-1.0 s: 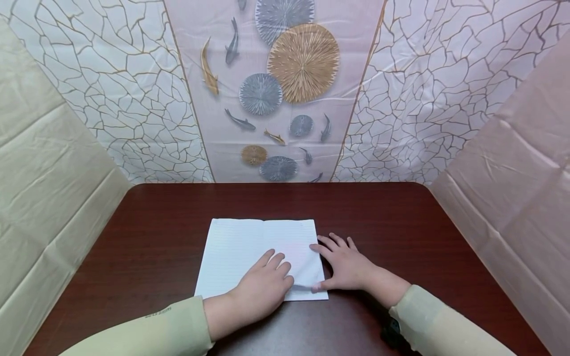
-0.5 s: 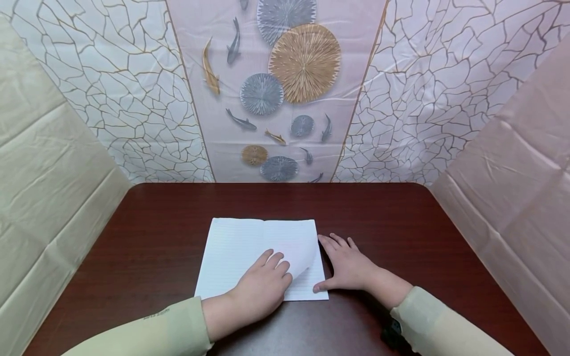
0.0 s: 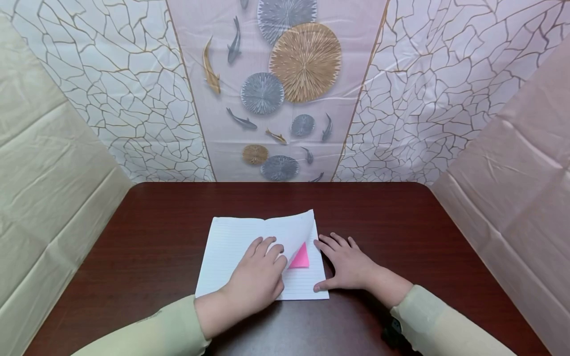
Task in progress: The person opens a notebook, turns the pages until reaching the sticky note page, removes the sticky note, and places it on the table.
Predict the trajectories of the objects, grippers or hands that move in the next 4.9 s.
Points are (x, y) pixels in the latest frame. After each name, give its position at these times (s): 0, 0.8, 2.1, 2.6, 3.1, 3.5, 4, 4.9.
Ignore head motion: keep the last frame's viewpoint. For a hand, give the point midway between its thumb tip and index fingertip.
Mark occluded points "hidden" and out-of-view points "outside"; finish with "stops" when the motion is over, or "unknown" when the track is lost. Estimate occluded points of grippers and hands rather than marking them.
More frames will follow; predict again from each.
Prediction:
left hand: (285, 267) (252, 252) (214, 271) (209, 286) (208, 294) (208, 287) (246, 266) (270, 261)

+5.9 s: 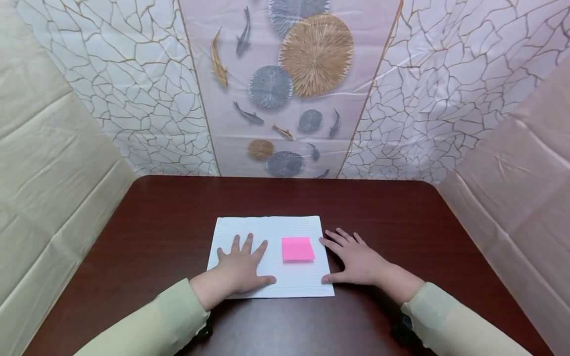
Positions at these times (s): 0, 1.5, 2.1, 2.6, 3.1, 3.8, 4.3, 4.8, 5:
pink sticky note: (298, 249) (290, 244) (295, 237) (302, 232) (314, 226) (330, 218) (341, 220) (348, 232) (350, 235)
right hand: (325, 257) (303, 249) (306, 239) (314, 229) (326, 221) (340, 213) (351, 219) (361, 234) (364, 238)

